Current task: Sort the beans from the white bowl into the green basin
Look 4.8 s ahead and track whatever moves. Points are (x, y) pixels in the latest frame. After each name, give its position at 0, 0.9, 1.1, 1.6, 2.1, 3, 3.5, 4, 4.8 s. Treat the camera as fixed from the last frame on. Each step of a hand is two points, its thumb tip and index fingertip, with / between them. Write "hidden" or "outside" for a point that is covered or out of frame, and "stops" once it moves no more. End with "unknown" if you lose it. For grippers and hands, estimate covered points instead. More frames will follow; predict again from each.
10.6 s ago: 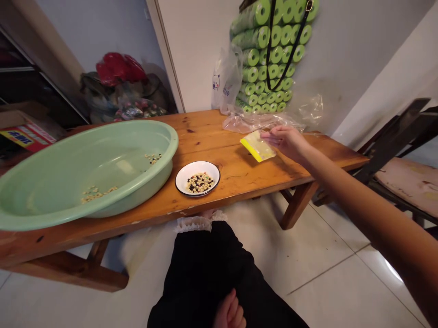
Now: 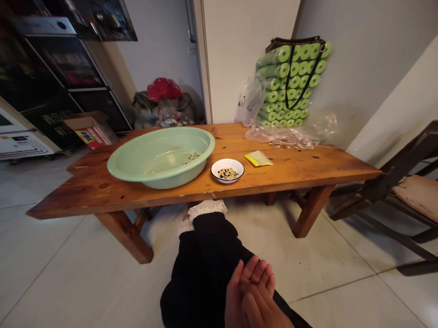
handful of yellow and black beans: hidden outside outside (223, 321) (223, 301) (224, 250) (225, 247) (223, 254) (230, 249)
left hand: (248, 264)/(255, 261) (229, 285)/(237, 289) (226, 285)/(234, 290) (222, 279)/(229, 285) (222, 266)/(229, 262) (219, 221)/(227, 206) (220, 219)/(227, 206) (217, 224)/(225, 212) (223, 222)/(231, 212)

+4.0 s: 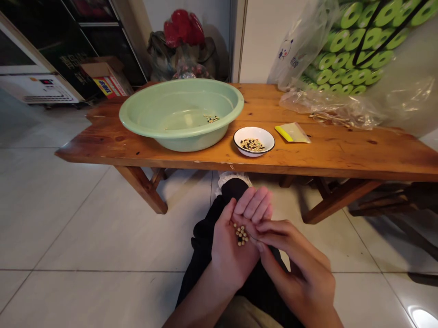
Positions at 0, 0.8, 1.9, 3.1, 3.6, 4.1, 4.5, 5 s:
handful of yellow and black beans: (242, 235) (247, 229) (239, 228) (214, 226) (228, 216) (236, 224) stops
left hand: (236, 201)/(251, 191) (242, 199)/(256, 190) (235, 202)/(246, 192) (211, 205)/(219, 193) (223, 190)/(234, 177) (230, 195)/(243, 180) (228, 194)/(241, 182) (229, 197)/(246, 188)
right hand: (262, 246)/(256, 243) (264, 239)/(258, 231) (272, 216)/(269, 219) (262, 121)/(255, 128) (258, 216)/(256, 214) (252, 224)/(243, 217) (249, 221)/(239, 217) (248, 223)/(240, 227)

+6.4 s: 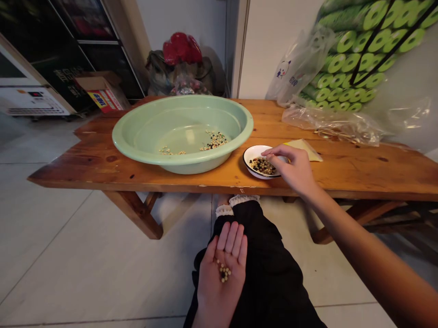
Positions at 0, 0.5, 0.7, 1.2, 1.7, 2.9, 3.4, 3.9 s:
handful of yellow and black beans: (224, 272) (237, 265) (255, 277) (270, 291) (268, 288) (273, 291) (275, 295) (251, 293)
single yellow bean: hidden hidden hidden hidden hidden hidden (282, 279) (310, 205)
left hand: (217, 243)/(222, 224) (229, 227)/(239, 214) (244, 231)/(261, 219) (255, 238)/(276, 224) (253, 240)/(275, 224) (257, 243)/(278, 227) (257, 242)/(277, 229) (240, 251)/(246, 229)
right hand: (269, 156)/(264, 159) (287, 247)/(282, 239) (287, 275)/(278, 275) (283, 286)/(275, 286) (284, 285)/(269, 277) (285, 287)/(278, 289) (289, 284)/(281, 279) (307, 195)/(307, 191)

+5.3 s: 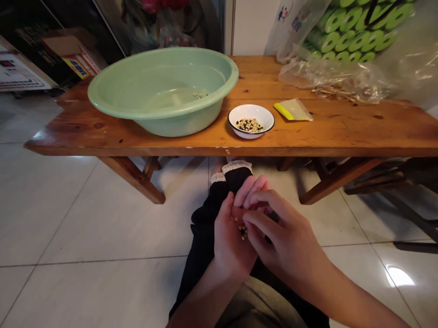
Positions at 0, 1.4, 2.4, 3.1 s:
handful of yellow and black beans: (243, 231) (241, 230) (239, 226) (226, 225)
left hand: (234, 193)/(253, 179) (234, 194)/(253, 182) (238, 196)/(245, 183) (221, 200)/(228, 188)
right hand: (252, 219)/(244, 221) (244, 216)/(241, 224) (339, 258)/(333, 259) (293, 132)/(289, 146)

